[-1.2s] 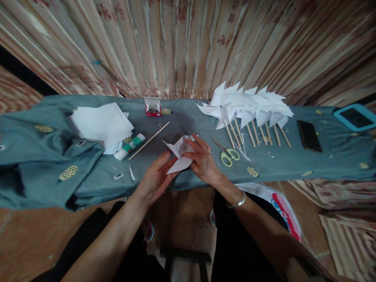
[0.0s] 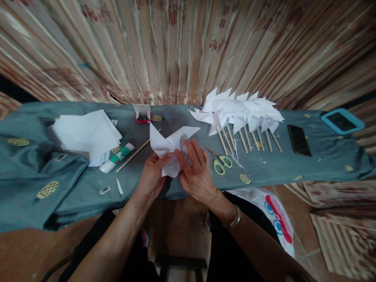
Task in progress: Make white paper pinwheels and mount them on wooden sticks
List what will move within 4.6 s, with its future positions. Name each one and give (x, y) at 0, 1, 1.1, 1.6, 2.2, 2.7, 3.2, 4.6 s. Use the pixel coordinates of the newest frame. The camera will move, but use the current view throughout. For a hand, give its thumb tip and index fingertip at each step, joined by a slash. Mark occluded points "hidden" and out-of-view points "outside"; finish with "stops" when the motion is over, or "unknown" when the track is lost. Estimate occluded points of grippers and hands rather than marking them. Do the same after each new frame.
white paper pinwheel: (173, 151) (175, 151) (173, 152) (172, 153) (174, 159) (169, 166) (170, 165) (170, 162)
left hand: (177, 154)/(174, 150) (178, 154)/(172, 149) (177, 153)/(172, 149) (175, 155)/(170, 151) (173, 161)/(175, 157) (173, 169)/(171, 168) (175, 169)/(171, 166) (172, 163)/(170, 160)
right hand: (182, 170)/(174, 153) (185, 171)/(174, 153) (185, 172)/(173, 153) (183, 173)/(173, 155) (185, 172)/(175, 158) (180, 177)/(172, 167) (180, 176)/(171, 166) (184, 180)/(171, 164)

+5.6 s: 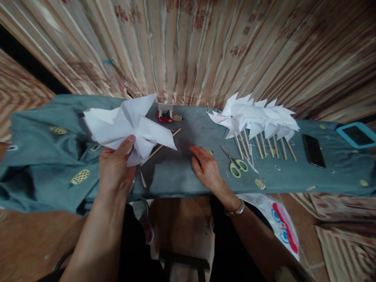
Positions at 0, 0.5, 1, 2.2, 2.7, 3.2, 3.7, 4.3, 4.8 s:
white paper pinwheel: (134, 133) (175, 149) (186, 153) (168, 138) (165, 136) (167, 137) (173, 141) (192, 150) (201, 152)
small metal thumbtack: hidden hidden hidden hidden hidden hidden hidden (204, 162) (212, 160)
left hand: (140, 135)/(127, 128) (176, 151)/(169, 148) (186, 154)/(181, 149) (171, 142)/(163, 139) (166, 139)/(160, 135) (168, 141)/(161, 136) (175, 145)/(167, 141) (194, 153)/(187, 148) (202, 156)/(198, 154)
right hand: (194, 158)/(187, 148) (200, 142)/(190, 137) (188, 157)/(192, 143) (209, 141)/(207, 138) (205, 129)/(200, 126) (206, 132)/(200, 130) (205, 133)/(201, 133) (207, 162)/(206, 161) (216, 162)/(211, 162)

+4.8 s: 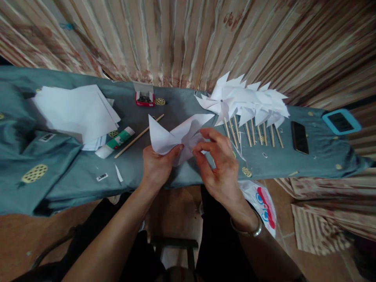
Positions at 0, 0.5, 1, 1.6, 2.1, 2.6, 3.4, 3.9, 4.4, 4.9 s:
white paper pinwheel: (182, 142) (183, 146) (183, 148) (183, 148) (183, 148) (185, 147) (184, 148) stops
small metal thumbtack: (193, 150) (186, 150) stops
left hand: (183, 146)/(179, 144) (185, 150)/(181, 146) (186, 152)/(182, 150) (185, 153)/(183, 149) (188, 154)/(185, 149) (188, 154)/(182, 148) (188, 154)/(182, 148) (186, 154)/(180, 149) (185, 154)/(179, 149) (184, 154)/(177, 151)
right hand: (198, 153)/(192, 152) (187, 155)/(186, 155) (189, 154)/(188, 154) (188, 154)/(188, 154) (188, 154)/(189, 152) (187, 154)/(210, 120) (188, 150)/(212, 122) (188, 151)/(211, 123) (188, 150)/(209, 124) (186, 151)/(205, 125)

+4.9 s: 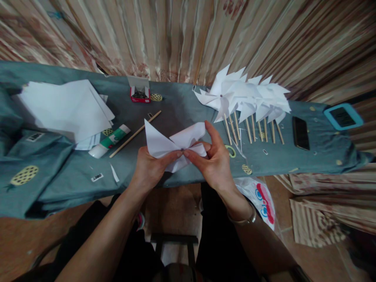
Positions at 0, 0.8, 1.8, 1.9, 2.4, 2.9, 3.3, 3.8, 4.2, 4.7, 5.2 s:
white paper pinwheel: (181, 148) (182, 149) (185, 147) (188, 148) (189, 164) (200, 177) (207, 177) (209, 176) (210, 176) (205, 172) (204, 172)
wooden stick: (136, 135) (136, 135) (136, 135) (136, 135) (138, 137) (179, 157) (186, 168) (184, 169) (183, 170) (188, 167) (187, 166)
left hand: (182, 152)/(175, 150) (182, 152)/(175, 149) (162, 138)/(168, 134) (152, 130)/(156, 126) (147, 131)/(153, 122) (187, 157)/(185, 151) (192, 169)/(196, 165) (192, 171)/(195, 167) (192, 170)/(193, 168) (194, 171)/(194, 167) (188, 174)/(194, 168)
right hand: (184, 150)/(204, 122) (184, 150)/(199, 125) (188, 150)/(198, 132) (191, 151)/(203, 130) (195, 167)/(205, 138) (213, 177)/(227, 145) (221, 173)/(218, 159) (222, 172)/(219, 157) (222, 172)/(226, 150) (224, 170)/(227, 145) (223, 169)/(228, 142)

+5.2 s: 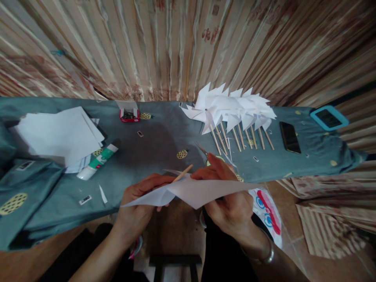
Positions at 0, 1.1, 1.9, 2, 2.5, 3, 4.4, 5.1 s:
white paper pinwheel: (183, 190) (182, 189) (184, 191) (183, 191) (180, 180) (174, 177) (161, 178) (174, 161)
wooden stick: (170, 184) (172, 182) (174, 183) (174, 183) hidden hidden hidden (144, 185)
left hand: (170, 192)/(177, 186) (172, 187)/(177, 188) (176, 191)/(178, 187) (175, 190)/(178, 186) (163, 190)/(170, 194) (156, 192)/(157, 205) (146, 194)/(145, 210) (145, 189)/(153, 186)
right hand: (201, 186)/(199, 161) (198, 184)/(201, 157) (201, 185)/(199, 158) (201, 185)/(197, 159) (193, 176)/(199, 153) (182, 175)/(188, 150) (161, 182)/(168, 168) (176, 166)/(181, 156)

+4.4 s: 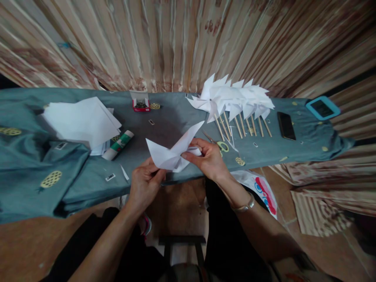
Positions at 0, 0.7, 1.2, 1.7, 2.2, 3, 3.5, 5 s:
white paper pinwheel: (177, 154) (187, 140) (186, 143) (182, 137) (158, 110) (187, 116) (186, 118) (190, 119)
wooden stick: hidden (164, 158) (164, 163) (159, 158) (150, 142) (179, 150) (179, 153) (184, 152)
small metal thumbtack: hidden hidden hidden (184, 137) (158, 110) (186, 116) (186, 118) (190, 119)
left hand: (164, 168)/(165, 180) (164, 163)/(168, 163) (162, 167)/(167, 167) (159, 163)/(163, 163) (154, 152)/(155, 146) (184, 154)/(184, 149) (185, 155)/(183, 150) (190, 157)/(185, 151)
right hand: (179, 155)/(182, 146) (190, 142)/(193, 136) (187, 145)/(190, 138) (188, 141)/(189, 128) (212, 125)/(212, 123) (198, 131)/(195, 130) (199, 130)/(197, 132) (214, 128)/(211, 135)

